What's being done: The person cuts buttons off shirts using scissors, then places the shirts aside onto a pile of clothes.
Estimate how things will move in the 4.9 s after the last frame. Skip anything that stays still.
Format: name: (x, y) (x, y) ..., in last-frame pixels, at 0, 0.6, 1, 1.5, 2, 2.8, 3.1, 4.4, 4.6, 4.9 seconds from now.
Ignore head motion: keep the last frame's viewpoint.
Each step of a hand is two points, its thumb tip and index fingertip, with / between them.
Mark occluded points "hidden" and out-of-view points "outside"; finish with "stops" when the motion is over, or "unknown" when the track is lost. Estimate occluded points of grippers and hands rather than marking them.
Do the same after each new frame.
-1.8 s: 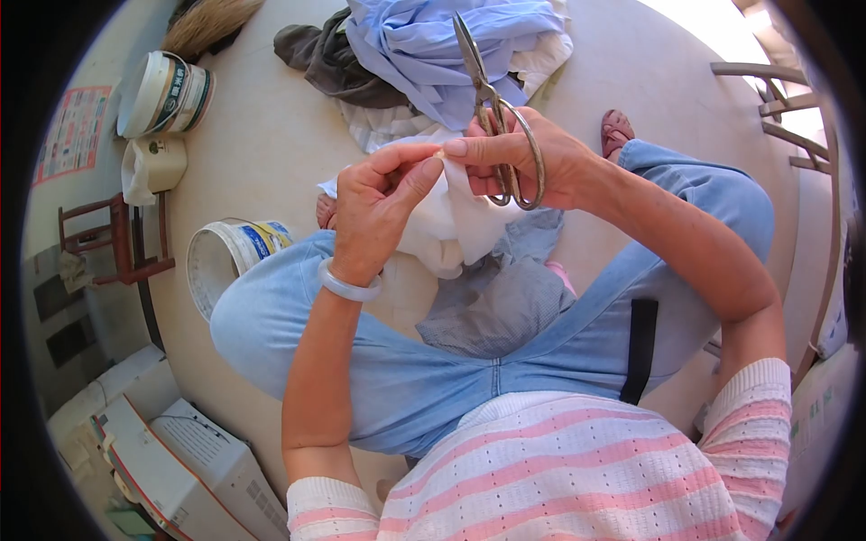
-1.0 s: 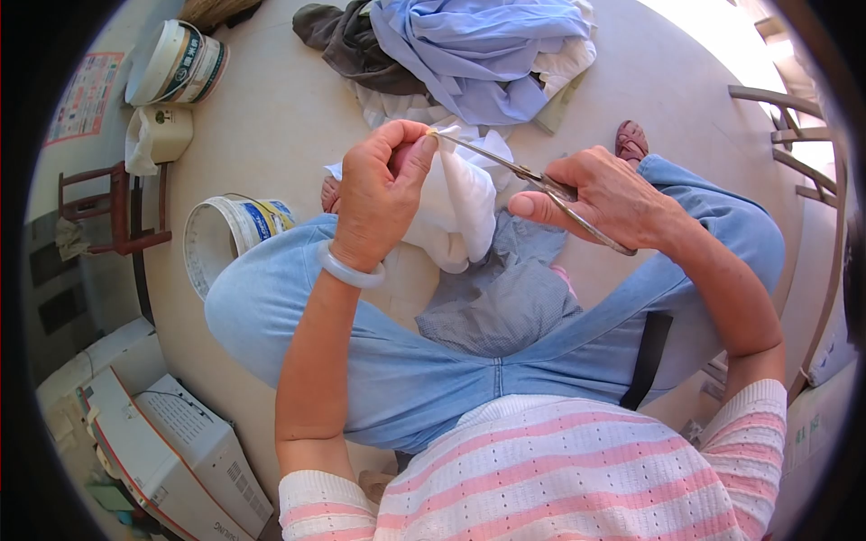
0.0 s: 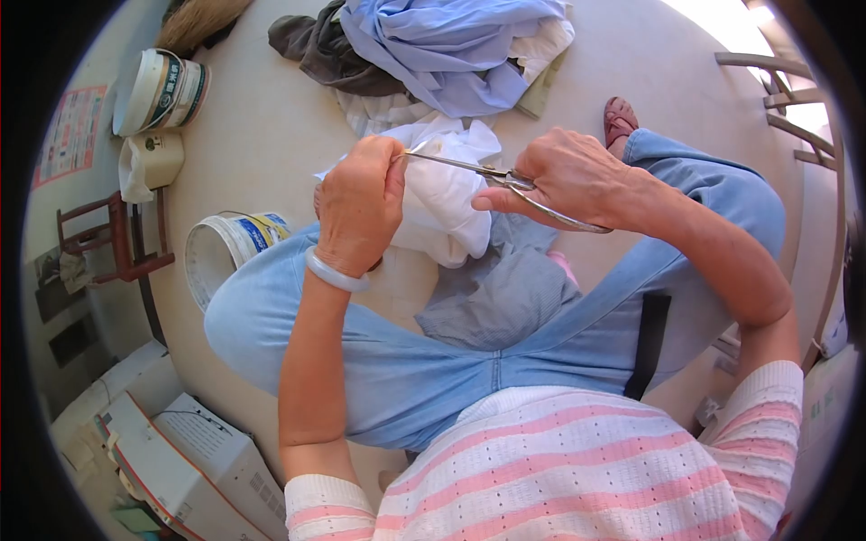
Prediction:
metal scissors: (498, 174) (498, 175) (495, 166) (460, 119) (476, 93) (497, 171) (500, 173) (473, 112) (476, 101) (493, 92)
white shirt: (444, 197) (443, 200) (434, 200) (458, 219) (467, 211) (444, 204) (439, 206) (464, 221) (460, 217) (456, 212)
left hand: (402, 160)/(396, 158) (406, 162)/(401, 155) (399, 164)/(394, 161) (452, 173)/(444, 171) (456, 168)/(450, 165) (412, 148)/(411, 151) (413, 152)/(408, 155) (464, 175)/(458, 175) (458, 171)/(450, 173) (447, 158)/(448, 162)
right hand: (478, 208)/(567, 193) (479, 204)/(568, 196) (477, 203)/(552, 196) (460, 159)/(486, 145) (462, 147)/(492, 140) (486, 199)/(562, 207) (491, 198)/(565, 212) (470, 164)/(493, 146) (465, 159)/(488, 144) (454, 149)/(477, 145)

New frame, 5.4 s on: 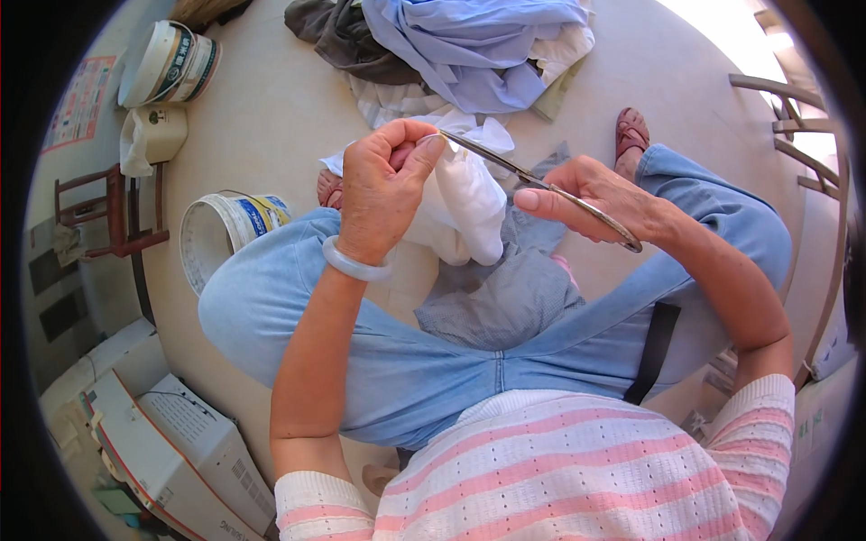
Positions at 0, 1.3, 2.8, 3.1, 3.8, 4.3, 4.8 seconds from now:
metal scissors: (530, 179) (523, 181) (532, 88) (530, 96) (529, 172) stops
left hand: (445, 142)/(441, 137) (430, 149)/(425, 141) (461, 142)/(479, 151) (468, 147)/(485, 149) (436, 130)/(448, 134) stops
right hand: (519, 199)/(578, 231) (518, 175)/(584, 224) (491, 132)/(515, 124) (488, 136)/(513, 127) (514, 211)/(572, 205) (511, 202)/(569, 226) (515, 195)/(569, 230)

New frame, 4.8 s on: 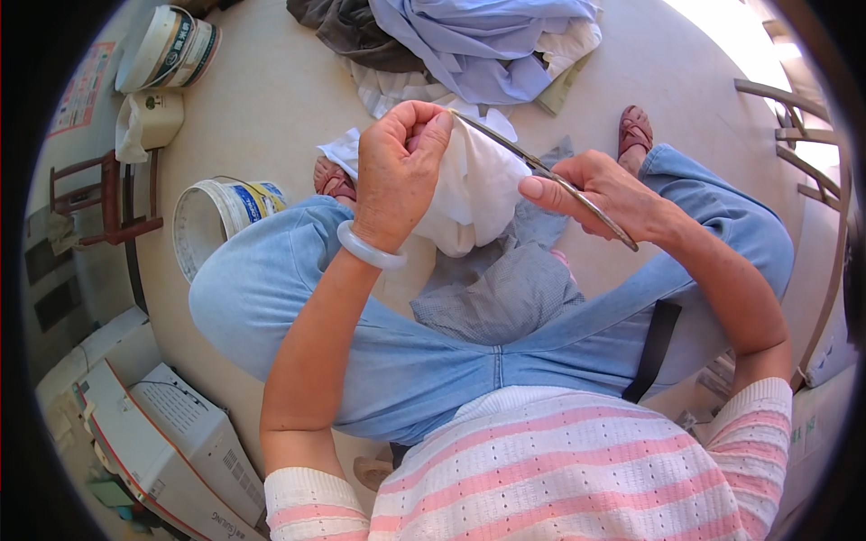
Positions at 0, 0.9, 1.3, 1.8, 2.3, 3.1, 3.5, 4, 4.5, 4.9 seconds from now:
metal scissors: (537, 166) (534, 170) (541, 171) (532, 176) (528, 178) (533, 163) (506, 117) (528, 60) (547, 64) (536, 112)
white shirt: (465, 187) (463, 191) (469, 185) (476, 186) (475, 187) (467, 183) (497, 196) (480, 184) (505, 187) (460, 168)
left hand: (451, 116)/(452, 122) (453, 128)/(453, 134) (450, 113)/(468, 128) (438, 104)/(465, 126) (432, 102)/(462, 119) (429, 101)/(443, 126) (450, 114)/(443, 163) (422, 95)/(446, 89) (486, 135)/(485, 131) (421, 101)/(432, 109)
right hand: (525, 186)/(576, 225) (518, 195)/(575, 222) (519, 182)/(586, 226) (518, 183)/(578, 222) (516, 175)/(575, 230) (514, 189)/(546, 216) (499, 173)/(507, 142) (495, 135)/(528, 116) (495, 111)/(531, 105) (512, 151)/(575, 146)

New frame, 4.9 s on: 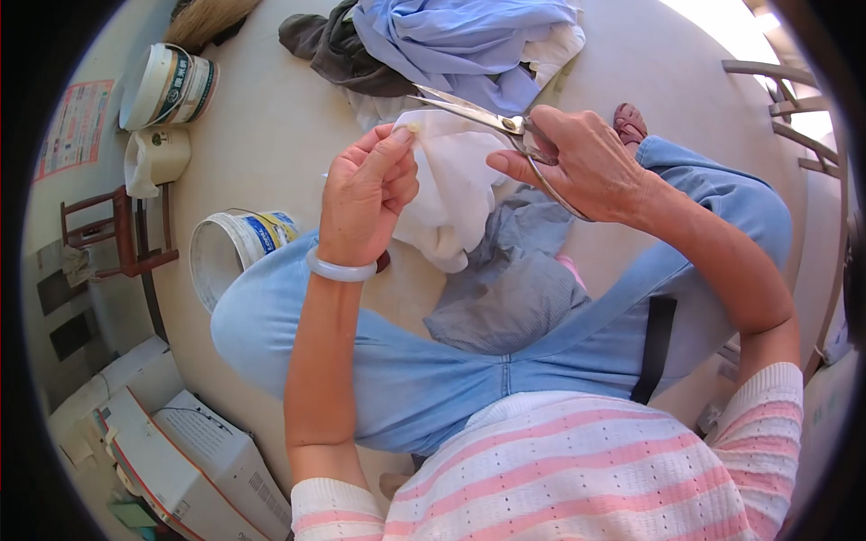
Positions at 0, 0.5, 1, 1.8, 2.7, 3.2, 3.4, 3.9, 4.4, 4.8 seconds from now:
metal scissors: (511, 127) (503, 143) (500, 170) (505, 177) (506, 184) (512, 152) (528, 100) (483, 145) (505, 117) (524, 182)
white shirt: (447, 189) (439, 200) (438, 197) hidden (443, 204) (442, 202) (457, 211) (467, 228) (486, 224) (464, 207)
left hand: (404, 132)/(415, 137) (393, 126)/(398, 141) (405, 129)/(420, 126) unknown
right hand: (491, 168)/(554, 155) (489, 185)/(550, 168) (496, 178)/(559, 216) (505, 185)/(563, 228) (502, 175)/(570, 226) (498, 184)/(546, 211) (485, 173)/(523, 162) (496, 182)/(512, 163) (495, 189)/(521, 170) (514, 203)/(564, 230)

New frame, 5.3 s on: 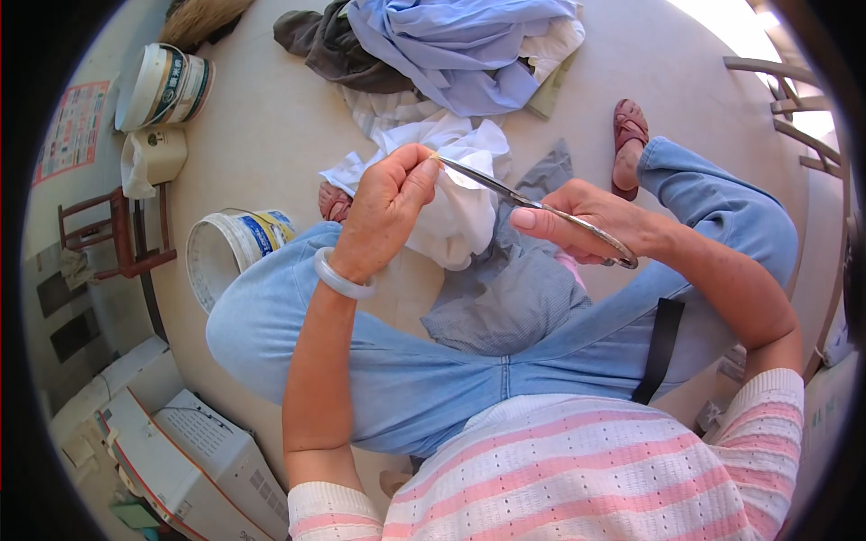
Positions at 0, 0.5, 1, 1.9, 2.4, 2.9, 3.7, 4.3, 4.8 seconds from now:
metal scissors: (522, 202) (520, 201) (516, 201) (477, 109) (483, 96) (484, 107) (499, 114) (502, 122) (491, 144)
white shirt: (453, 211) (454, 212) (457, 215) (451, 220) (462, 220) (455, 214) (465, 227) (468, 230) (453, 215)
left hand: (439, 161)/(443, 180) (443, 171)/(448, 186) (444, 167)/(457, 169) (413, 141)/(424, 159) (435, 149)/(457, 150) (420, 156)/(424, 168) (446, 166)/(454, 163) (453, 167)/(461, 187) (428, 161)/(437, 164)
right hand: (514, 218)/(576, 250) (511, 219)/(574, 250) (505, 215)/(565, 255) (471, 178)/(492, 158) (467, 161)/(496, 142) (484, 173)/(502, 152) (464, 183)/(499, 171) (473, 178)/(499, 157) (478, 179)/(529, 174)

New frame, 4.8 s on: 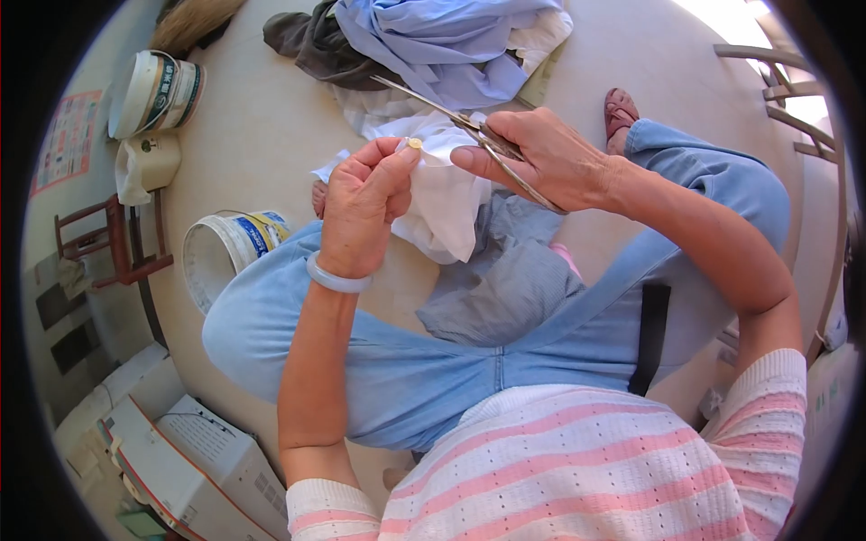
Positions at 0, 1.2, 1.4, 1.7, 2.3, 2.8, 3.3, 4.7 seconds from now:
metal scissors: (474, 128) (482, 169) (483, 173) (487, 179) (487, 179) (488, 187) (486, 189) (485, 176)
white shirt: (438, 200) (423, 192) (423, 193) (422, 194) (423, 194) (427, 198) (429, 201) (429, 194)
left hand: (411, 148)/(421, 151) (390, 140)/(400, 140) (391, 141)/(396, 134) (386, 142)/(392, 136) (384, 143)/(393, 146) (388, 160)/(392, 162) (394, 167)/(397, 170) (392, 150)/(401, 152)
right hand: (462, 163)/(514, 158) (481, 201)/(545, 213) (482, 202)/(541, 217) (484, 197)/(546, 217) (488, 191)/(553, 222) (492, 187)/(567, 226) (483, 189)/(558, 236) (484, 213)/(529, 214)

